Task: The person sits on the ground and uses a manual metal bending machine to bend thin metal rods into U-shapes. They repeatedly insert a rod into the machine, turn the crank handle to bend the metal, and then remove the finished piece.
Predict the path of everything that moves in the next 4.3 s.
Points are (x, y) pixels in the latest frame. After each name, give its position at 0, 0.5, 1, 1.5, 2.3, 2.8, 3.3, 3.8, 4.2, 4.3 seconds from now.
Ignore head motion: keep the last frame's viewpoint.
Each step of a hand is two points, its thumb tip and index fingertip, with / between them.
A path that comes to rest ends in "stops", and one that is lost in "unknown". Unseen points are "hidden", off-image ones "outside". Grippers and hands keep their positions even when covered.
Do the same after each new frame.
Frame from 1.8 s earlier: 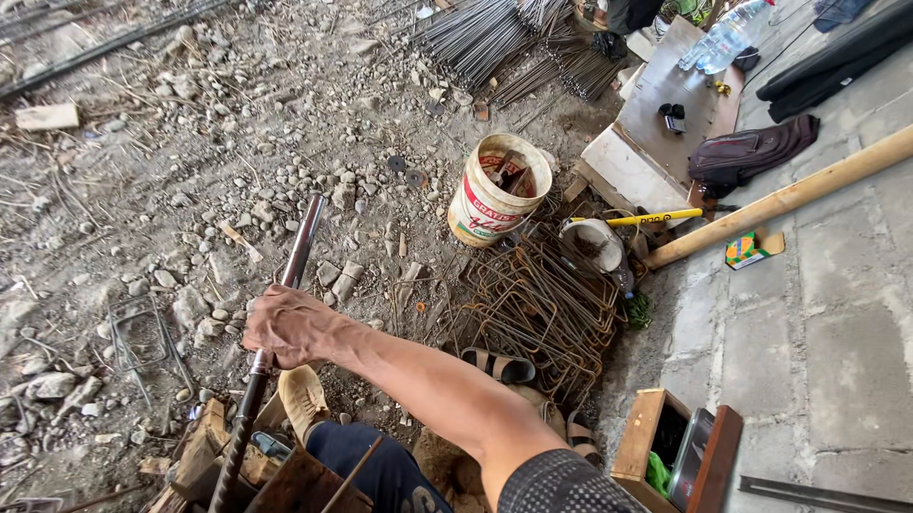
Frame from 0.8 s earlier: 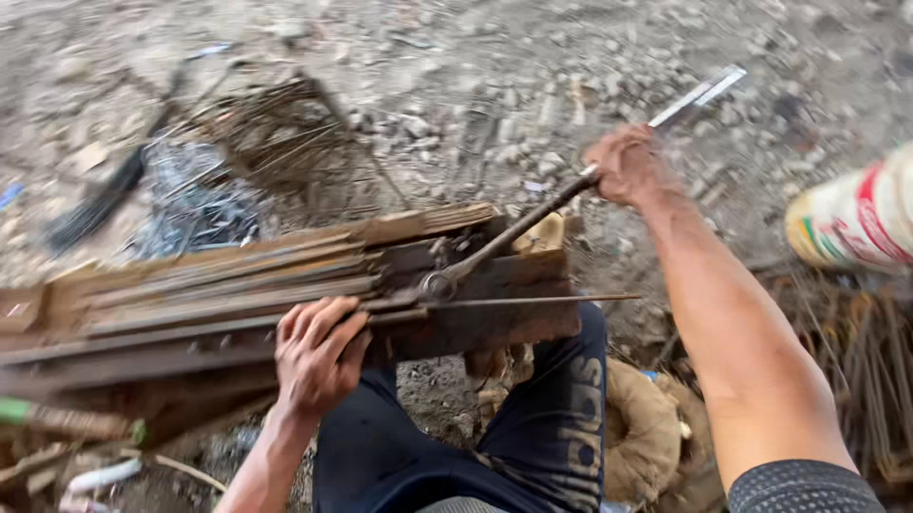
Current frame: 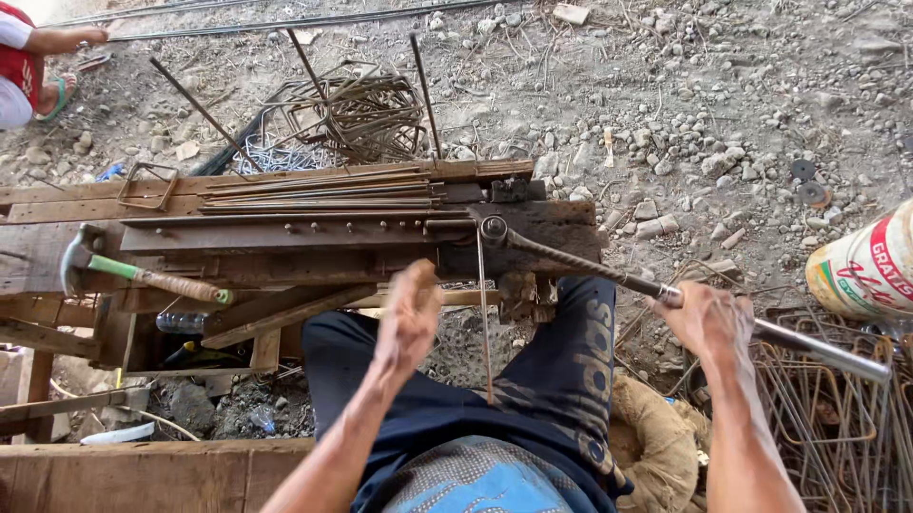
long metal bender lever handle: (668, 295) (668, 308) (671, 303) (667, 295) (671, 294) (663, 284) (638, 255) (643, 220) (594, 141) (584, 128)
thin metal rod (stirrup piece): (482, 292) (478, 291) (478, 302) (478, 295) (427, 301) (433, 297) (449, 257) (500, 221) (450, 225) (450, 224)
left hand: (437, 291)/(434, 267) (481, 334)/(494, 328) (485, 375)/(490, 380) (486, 375)/(492, 362) (439, 395)/(443, 389) (451, 387)/(456, 383) (497, 372)/(492, 371) (438, 302)/(439, 290) (430, 263)/(417, 241) (428, 265)/(423, 243)
right hand: (645, 306)/(679, 315) (645, 314)/(680, 328) (650, 311)/(679, 322) (658, 303)/(683, 316) (662, 295)/(682, 312) (646, 302)/(670, 281) (471, 333)/(476, 321) (577, 239)/(573, 239) (529, 228)/(524, 227) (522, 226)/(520, 226)

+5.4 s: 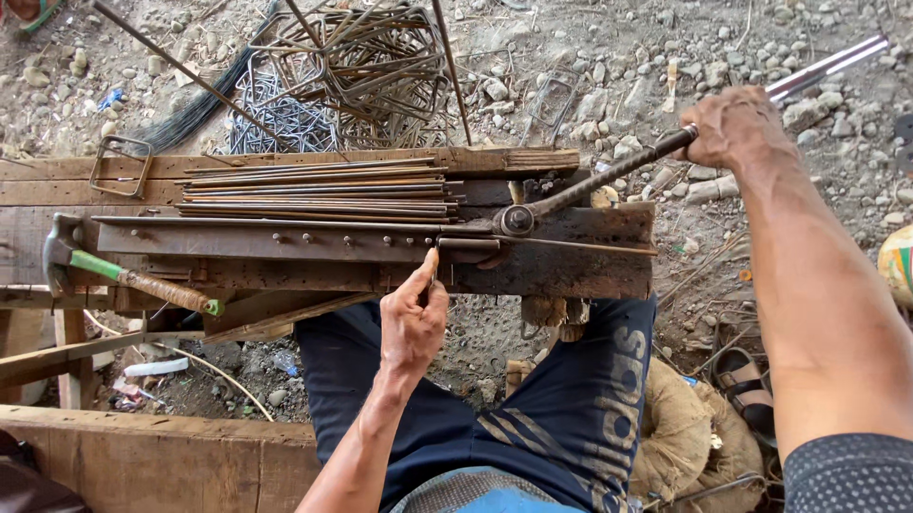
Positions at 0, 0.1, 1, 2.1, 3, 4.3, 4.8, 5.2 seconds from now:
long metal bender lever handle: (688, 135) (686, 142) (721, 345) (719, 337) (725, 320) (716, 354) (716, 349) (720, 340)
thin metal rod (stirrup piece): (506, 239) (508, 242) (498, 276) (485, 246) (498, 264) (494, 265) (461, 205) (477, 249)
left hand: (437, 286)/(432, 253) (435, 286)/(431, 252) (483, 376)/(495, 352) (498, 351)/(503, 354) (450, 362)/(461, 358) (451, 320)/(448, 286) (429, 239)/(432, 228) (505, 319)/(494, 287)
right hand: (698, 139)/(689, 139) (691, 142)/(690, 144) (692, 336)/(726, 354) (778, 330)/(778, 350) (702, 308)/(718, 327) (691, 347)/(711, 357) (700, 337)/(714, 354) (703, 335)/(717, 348)

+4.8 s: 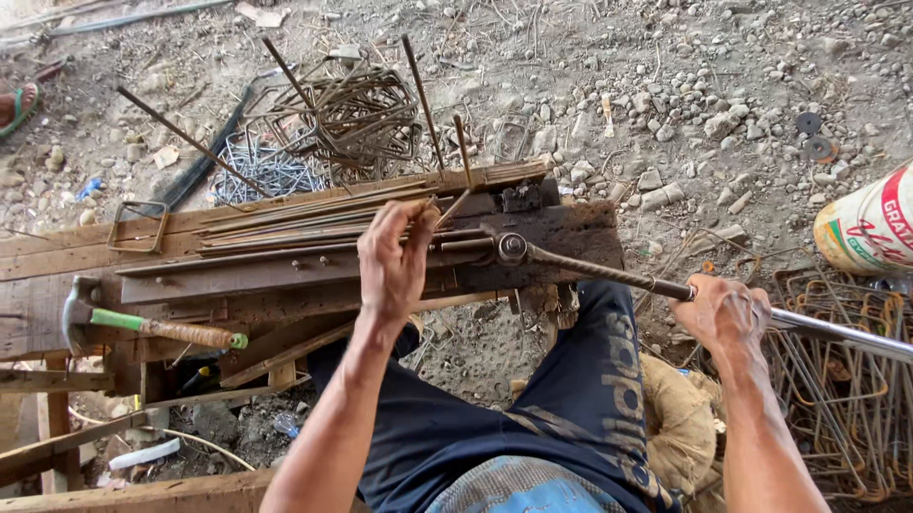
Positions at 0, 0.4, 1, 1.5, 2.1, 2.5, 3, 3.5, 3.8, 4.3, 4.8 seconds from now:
long metal bender lever handle: (688, 294) (689, 288) (688, 259) (651, 174) (622, 139) (627, 148) (659, 183) (680, 314) (680, 316) (686, 293) (687, 286)
thin metal rod (stirrup piece): (456, 200) (473, 241) (467, 246) (476, 246) (468, 249) (467, 259) (469, 253) (465, 256) (465, 253) (466, 253) (476, 272)
left hand: (437, 224)/(437, 218) (508, 292)/(494, 267) (499, 290)/(489, 271) (501, 293)/(500, 268) (494, 294)/(497, 268) (499, 297)/(489, 299) (486, 299)/(487, 302) (496, 289)/(488, 298) (496, 292)/(487, 301) (506, 293)/(491, 298) (485, 309)/(464, 246)
right hand: (673, 291)/(689, 305) (676, 290)/(690, 300) (669, 258)/(691, 270) (650, 170)/(665, 180) (611, 148)/(637, 147) (627, 155)/(636, 150) (660, 194)/(666, 191) (670, 323)/(683, 330) (668, 322)/(683, 332) (680, 297)/(691, 307) (668, 288)/(692, 296)

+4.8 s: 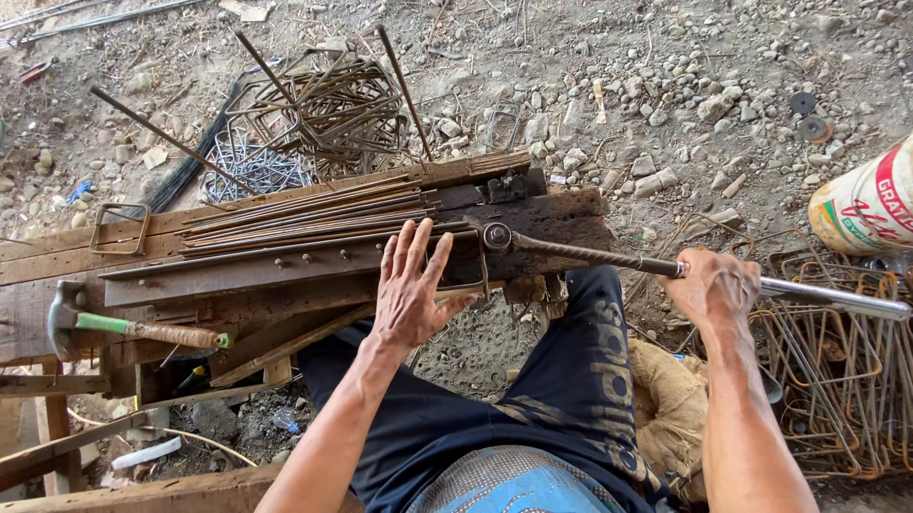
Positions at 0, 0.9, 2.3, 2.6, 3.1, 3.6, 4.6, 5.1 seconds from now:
long metal bender lever handle: (678, 269) (679, 266) (603, 123) (602, 123) (625, 147) (660, 303) (655, 259) (675, 259)
thin metal rod (stirrup piece): (464, 261) (422, 207) (452, 252) (450, 249) (450, 246) (452, 240) (454, 235) (480, 234)
left hand: (473, 298)/(450, 235) (439, 242)/(444, 232) (480, 288)/(479, 254) (487, 288)/(481, 254) (488, 284)/(481, 252) (479, 271)/(475, 238) (461, 249)/(464, 229) (488, 231)/(490, 238)
right hand: (659, 271)/(683, 279) (657, 262)/(683, 279) (604, 124)/(616, 129) (599, 132)/(609, 123) (627, 146)/(636, 147) (643, 308)/(666, 317) (664, 258)/(677, 263) (685, 249)/(695, 268)

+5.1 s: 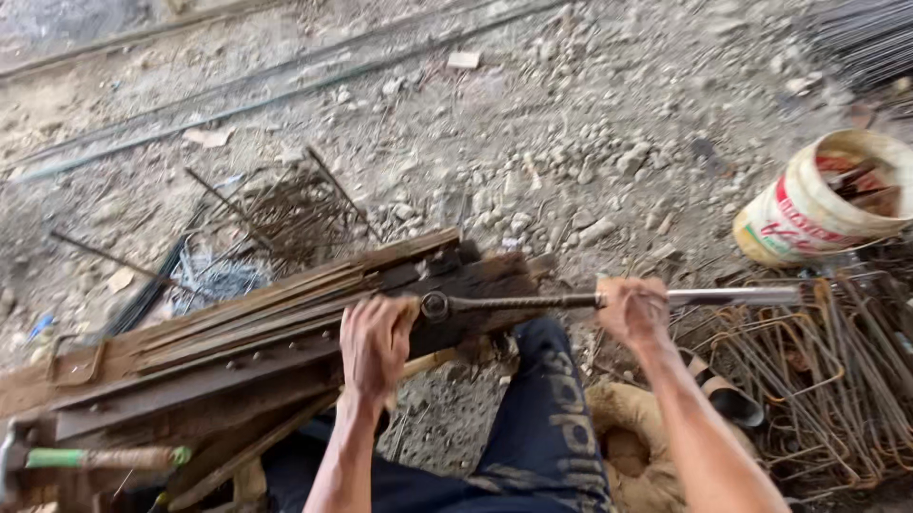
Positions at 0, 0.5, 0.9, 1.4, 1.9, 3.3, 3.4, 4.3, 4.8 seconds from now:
long metal bender lever handle: (598, 299) (599, 298) (593, 280) (599, 306) (596, 303) (599, 285) (598, 285) (604, 340) (601, 351)
thin metal rod (stirrup piece): (404, 306) (395, 321) (395, 319) (396, 322) (405, 314) (393, 320) stops
left hand: (410, 303)/(414, 309) (423, 331)/(421, 326) (427, 335)/(422, 331) (426, 338)/(424, 334) (414, 306)/(414, 302) (427, 349)/(423, 322) (422, 347)/(418, 320) (410, 356)/(421, 327) (423, 354)/(423, 331)
right hand: (604, 289)/(616, 305) (610, 293)/(620, 302) (603, 287)/(602, 288) (607, 316)/(609, 321) (601, 305)/(606, 311) (586, 279)/(610, 295) (587, 277)/(609, 295) (599, 338)/(616, 347) (602, 359)/(612, 366)

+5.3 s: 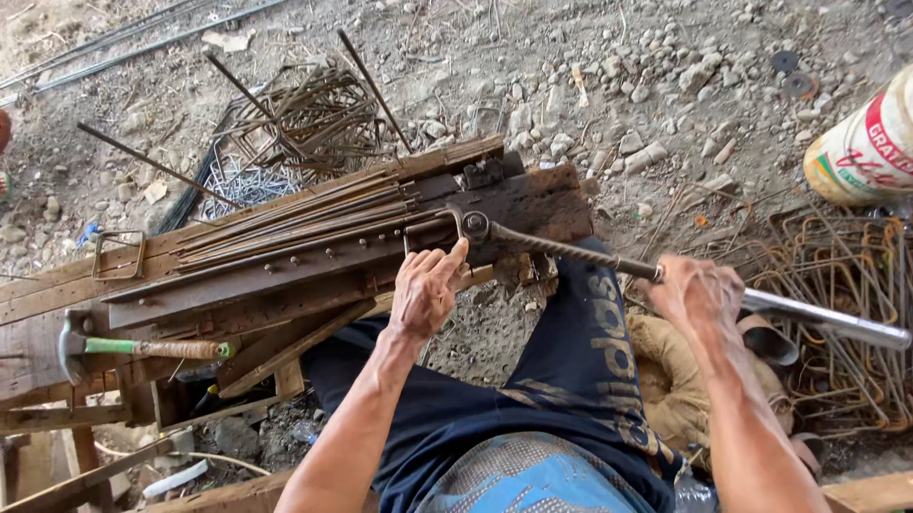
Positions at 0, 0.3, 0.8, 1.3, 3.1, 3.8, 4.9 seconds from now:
long metal bender lever handle: (656, 274) (658, 281) (653, 289) (652, 247) hidden (670, 231) (650, 188)
thin metal rod (stirrup piece): (434, 235) (436, 234) (438, 234) (440, 220) (98, 276) (109, 247) hidden
thin straight metal rod: hidden hidden hidden hidden hidden (300, 227) (338, 226)
left hand: (470, 266)/(468, 242) (470, 266)/(467, 243) (473, 268)/(471, 246) (433, 222)/(430, 211) (110, 278)/(99, 271) (272, 224)/(277, 225) (311, 240)/(307, 233)
right hand: (654, 279)/(666, 292) (648, 287)/(662, 297) (647, 294)/(668, 311) (653, 254)/(660, 257) unknown

